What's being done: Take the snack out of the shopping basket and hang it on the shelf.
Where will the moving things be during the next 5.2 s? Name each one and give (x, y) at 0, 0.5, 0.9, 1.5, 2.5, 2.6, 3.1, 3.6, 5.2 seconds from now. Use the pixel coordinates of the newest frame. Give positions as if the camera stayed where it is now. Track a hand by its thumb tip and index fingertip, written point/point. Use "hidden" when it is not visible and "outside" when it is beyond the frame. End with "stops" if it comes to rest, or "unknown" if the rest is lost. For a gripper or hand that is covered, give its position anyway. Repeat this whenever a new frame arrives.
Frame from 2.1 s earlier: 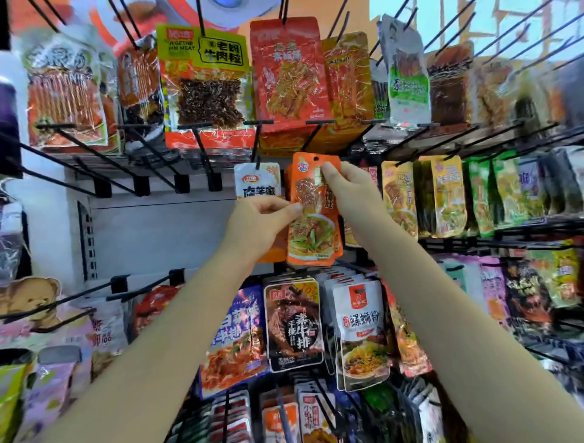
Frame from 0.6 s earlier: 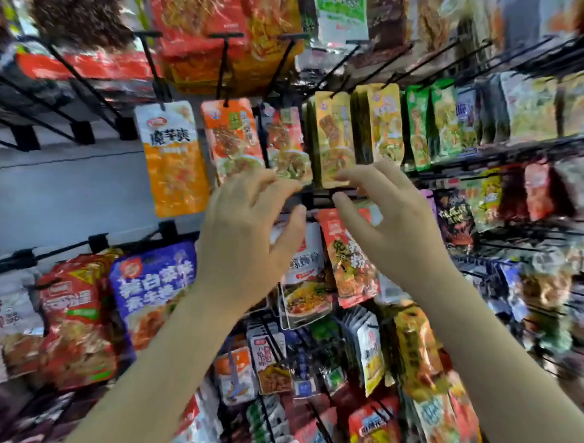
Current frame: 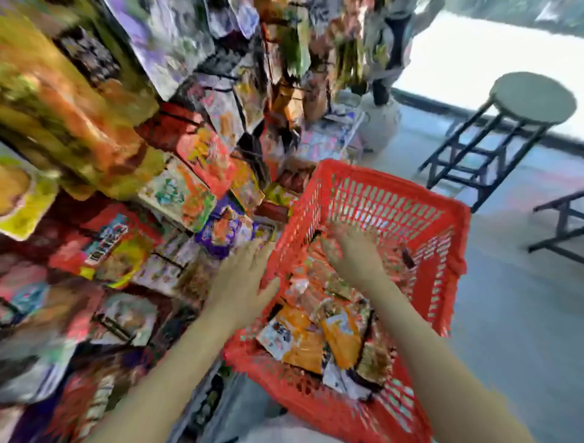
orange snack packet: hidden hidden (332, 240) (332, 232) (326, 247) (327, 254) (327, 244) (279, 282) hidden
left hand: (276, 282)/(266, 253) (279, 295)/(266, 257) (292, 270)/(279, 232) (302, 259)/(283, 226) (298, 259)/(284, 222) (298, 257)/(284, 220) (329, 238)/(334, 235) (298, 276)/(288, 267) unknown
right hand: (325, 250)/(333, 239) (311, 282)/(336, 259) (332, 258)/(345, 233) (338, 235)/(347, 232) (324, 266)/(342, 239) (322, 265)/(337, 241) (326, 240)/(321, 229) (337, 286)/(370, 262) unknown

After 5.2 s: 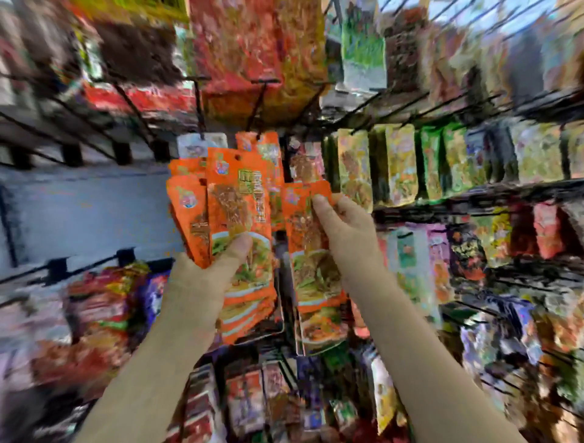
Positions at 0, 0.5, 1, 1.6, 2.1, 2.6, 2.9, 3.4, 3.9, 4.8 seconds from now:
orange snack packet: (312, 242) (276, 174) (273, 200) hidden hidden hidden hidden hidden hidden hidden
orange snack packet: hidden (207, 178) (233, 171) (275, 175) (270, 181) hidden hidden hidden hidden hidden
orange snack packet: hidden (156, 175) (181, 161) (202, 178) (220, 179) (275, 174) (275, 178) hidden hidden hidden
orange snack packet: hidden hidden hidden (148, 148) (165, 149) (193, 172) (202, 169) (251, 173) (275, 180) hidden
orange snack packet: hidden hidden hidden hidden hidden (206, 242) (202, 240) (204, 205) (194, 201) (275, 171)
right hand: (314, 195)/(309, 214) (278, 122)/(281, 150) (259, 125)/(263, 158) (280, 125)/(289, 155) (285, 117)/(292, 137) (275, 125)/(272, 139) (275, 132)/(282, 146) (259, 131)/(257, 141) (277, 125)/(283, 136) (278, 118)/(277, 141)

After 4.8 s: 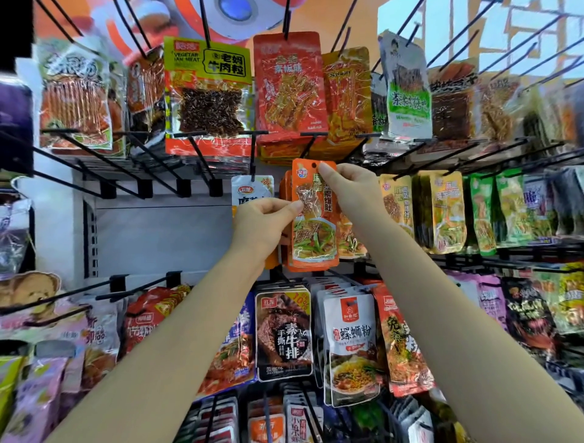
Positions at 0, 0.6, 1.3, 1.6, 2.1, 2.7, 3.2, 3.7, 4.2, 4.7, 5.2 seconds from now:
orange snack packet: (314, 214) (303, 226) stops
left hand: (300, 202)/(298, 211) (287, 213)/(275, 193) (332, 268)/(333, 245) outside outside outside outside outside outside outside outside
right hand: (320, 162)/(318, 183) (309, 198)/(324, 172) (373, 263)/(374, 238) outside outside outside outside unknown

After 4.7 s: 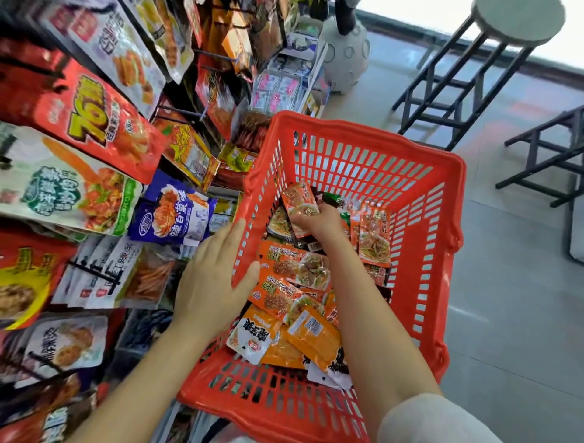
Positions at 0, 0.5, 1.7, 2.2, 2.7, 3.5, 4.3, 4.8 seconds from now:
orange snack packet: (301, 206) (299, 195) hidden hidden hidden hidden hidden hidden
right hand: (288, 212)/(313, 208) (280, 201)/(311, 194) unknown

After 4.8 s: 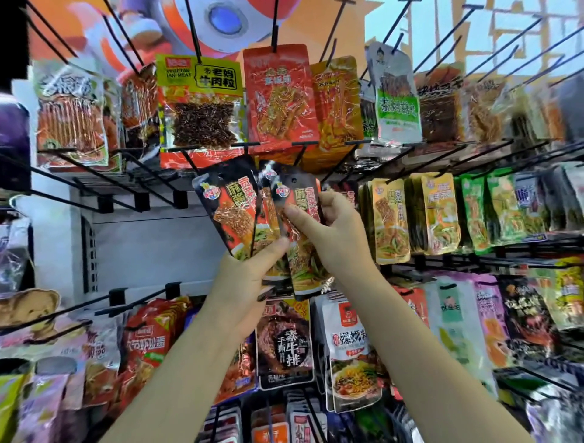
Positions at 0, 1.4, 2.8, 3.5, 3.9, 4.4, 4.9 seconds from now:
black snack packet: (303, 233) (357, 222) hidden hidden hidden hidden hidden
black and orange snack packet: (233, 208) (272, 196) (353, 216) (357, 218) hidden hidden hidden
black and orange snack packet: (266, 219) (311, 216) (296, 217) (308, 219) (340, 216) (352, 213) (356, 215)
left hand: (292, 235)/(293, 230) (315, 227)/(315, 223) (303, 199)/(290, 204) (319, 207)/(303, 238) (335, 213)/(332, 229) (344, 218)/(342, 230) (347, 222)/(335, 238)
right hand: (282, 206)/(306, 199) (358, 178)/(372, 191) (361, 173)/(353, 186) (373, 166)/(379, 173) (349, 178)/(346, 184) (353, 160)/(353, 165) (364, 169)/(369, 164)

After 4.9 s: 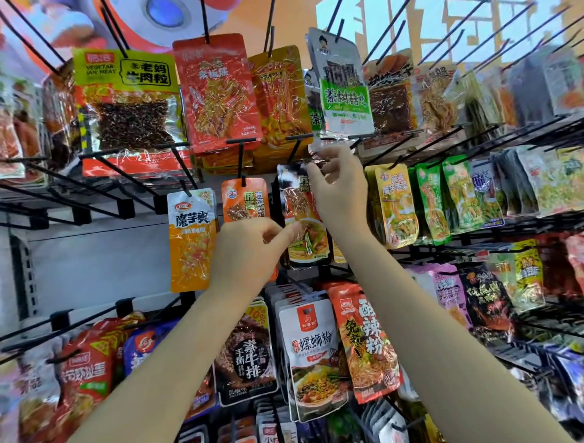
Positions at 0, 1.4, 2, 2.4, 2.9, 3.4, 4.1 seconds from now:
left hand: (294, 222)/(284, 240) outside outside outside outside outside outside
right hand: (311, 165)/(317, 159) outside outside outside outside outside outside

